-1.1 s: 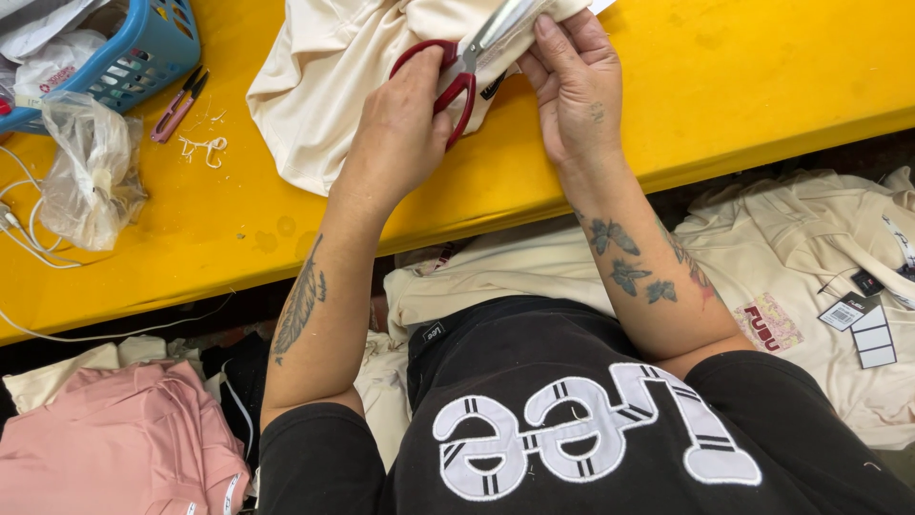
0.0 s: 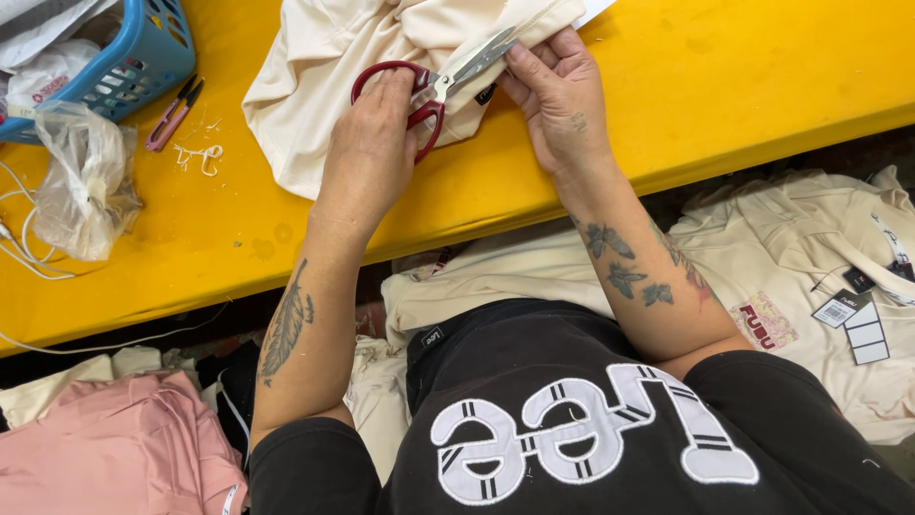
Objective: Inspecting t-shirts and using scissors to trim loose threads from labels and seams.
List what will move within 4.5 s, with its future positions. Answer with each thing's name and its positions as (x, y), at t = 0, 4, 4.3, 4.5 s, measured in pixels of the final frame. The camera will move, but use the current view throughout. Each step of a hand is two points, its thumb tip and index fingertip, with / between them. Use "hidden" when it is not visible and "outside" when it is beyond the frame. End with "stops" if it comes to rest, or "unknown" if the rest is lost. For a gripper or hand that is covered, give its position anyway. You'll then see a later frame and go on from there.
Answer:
red-handled scissors: (436, 89) (163, 169) stops
cream FUBU t-shirt: (365, 57) (483, 101) (492, 112) (496, 108)
left hand: (401, 129)/(413, 81) (285, 189)/(268, 166) (255, 219)/(243, 184) (272, 206)/(269, 190)

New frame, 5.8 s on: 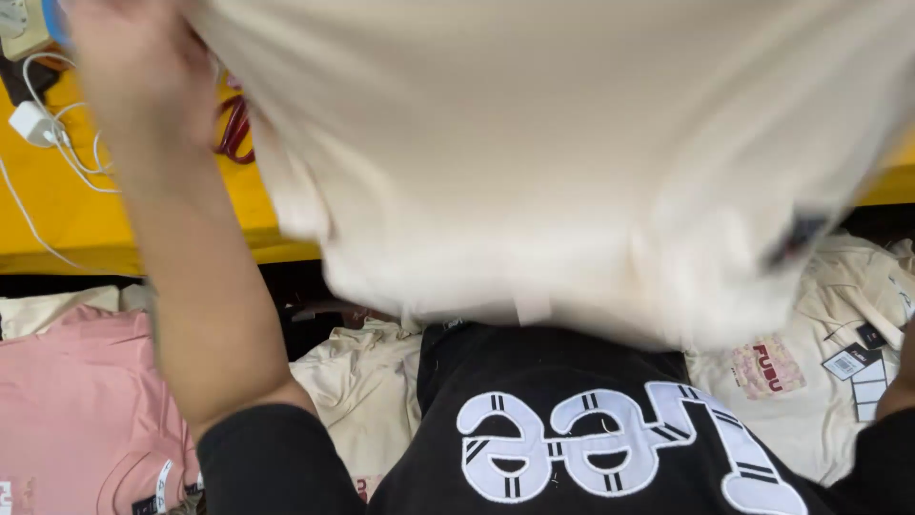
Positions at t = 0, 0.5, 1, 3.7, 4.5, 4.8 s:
cream FUBU t-shirt: (536, 157) (576, 96) (544, 128) outside (335, 484) (366, 410)
left hand: (234, 9)/outside (291, 158)/(296, 141) (670, 84)/(677, 33) outside (395, 342)/(376, 334) (428, 472)/(423, 474)

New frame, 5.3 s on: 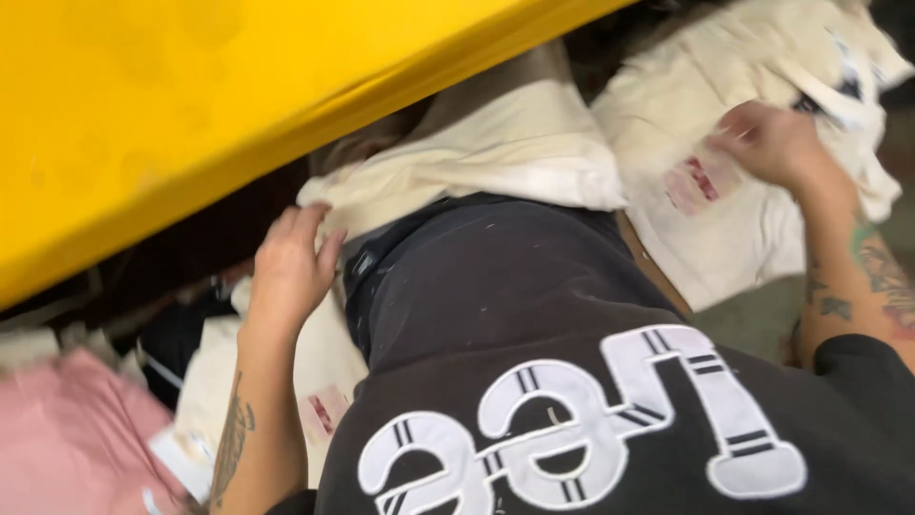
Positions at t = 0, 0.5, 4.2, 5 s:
cream FUBU t-shirt: (736, 150) (704, 162) outside outside
left hand: (339, 236)/(327, 209) (558, 192)/(562, 178) outside (35, 116)/(44, 88)
right hand: (709, 140)/(722, 131) (714, 94)/(729, 75) unknown

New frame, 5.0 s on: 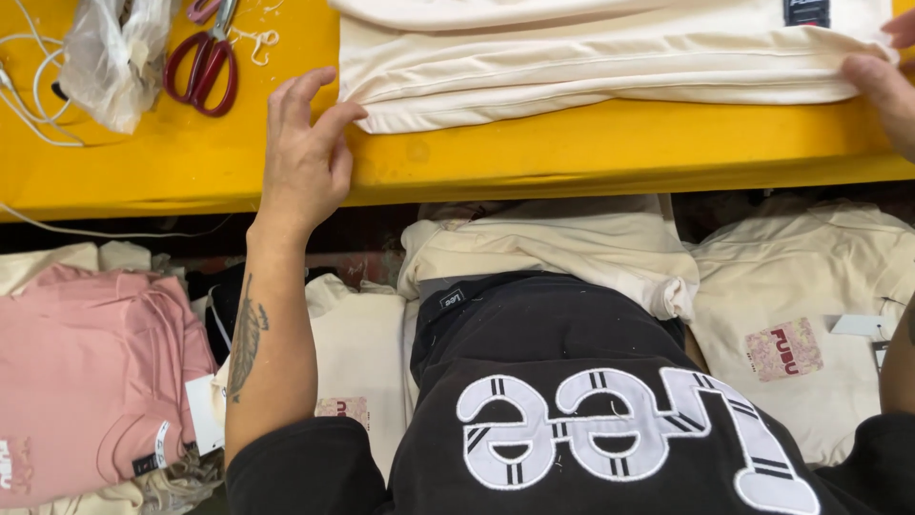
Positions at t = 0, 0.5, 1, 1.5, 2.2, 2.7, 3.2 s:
cream FUBU t-shirt: (600, 50) (587, 71) (591, 63) (576, 71) (584, 70) (580, 30) (513, 13)
left hand: (338, 128)/(359, 113) (386, 146)/(389, 124) (455, 166)/(458, 139) (370, 164)/(370, 143) (369, 125)/(369, 100) (484, 121)/(485, 126) (361, 145)/(359, 138)

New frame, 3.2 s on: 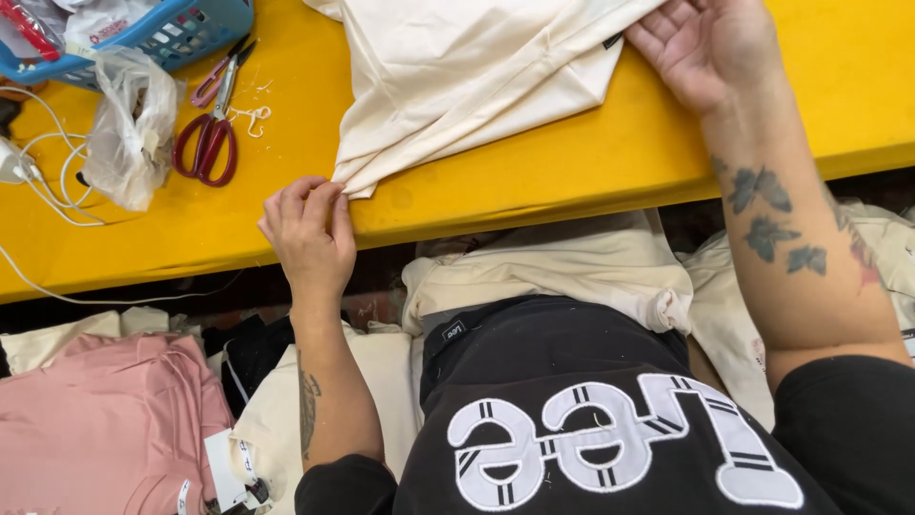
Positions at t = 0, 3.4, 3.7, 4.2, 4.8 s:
cream FUBU t-shirt: (465, 64) (539, 214) (531, 138) (479, 145) (508, 139)
left hand: (341, 194)/(339, 189) (194, 289)/(174, 280) (410, 184)/(410, 146) (519, 181)/(518, 166) (517, 58)/(528, 37)

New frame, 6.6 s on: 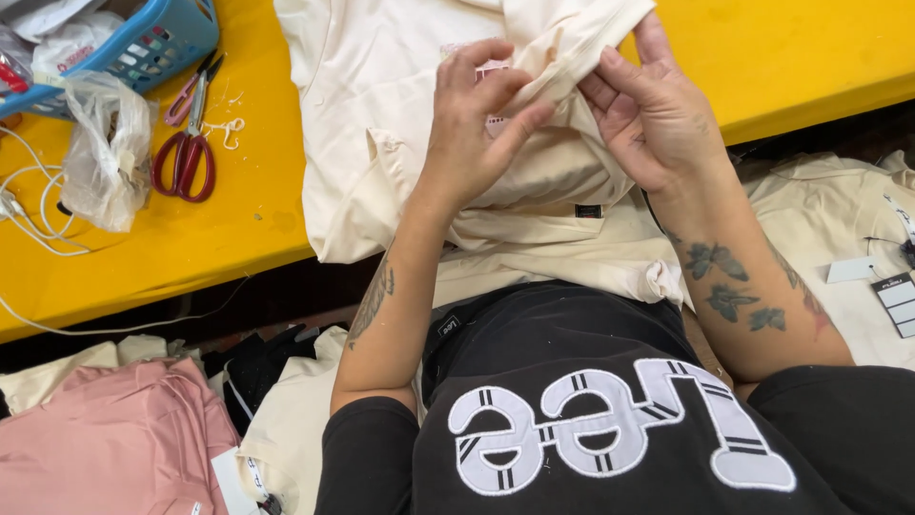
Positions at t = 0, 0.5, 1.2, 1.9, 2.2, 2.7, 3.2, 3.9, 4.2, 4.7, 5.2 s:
red-handled scissors: (193, 136) (193, 136) (215, 128) (509, 114) (499, 131) (489, 143) stops
cream FUBU t-shirt: (465, 122) (463, 140) (459, 134) (453, 118) (464, 112) stops
left hand: (537, 103)/(526, 94) (405, 119)/(399, 94) (248, 164)/(222, 159) (504, 152)/(496, 117) (493, 165)/(486, 128) (460, 192)/(466, 144) (467, 181)/(468, 152) (461, 183)/(468, 148) (455, 182)/(462, 152) (456, 180)/(467, 146) (457, 180)/(468, 139)
right hand: (604, 56)/outside (558, 92)/outside (559, 110)/(601, 58) (557, 108)/(558, 88) (562, 103)/(561, 88) (562, 109)/(569, 82) (560, 109)/(567, 87) (563, 108)/(568, 82) (568, 100)/(570, 83) (570, 99)/(566, 88) (578, 96)/(563, 92)

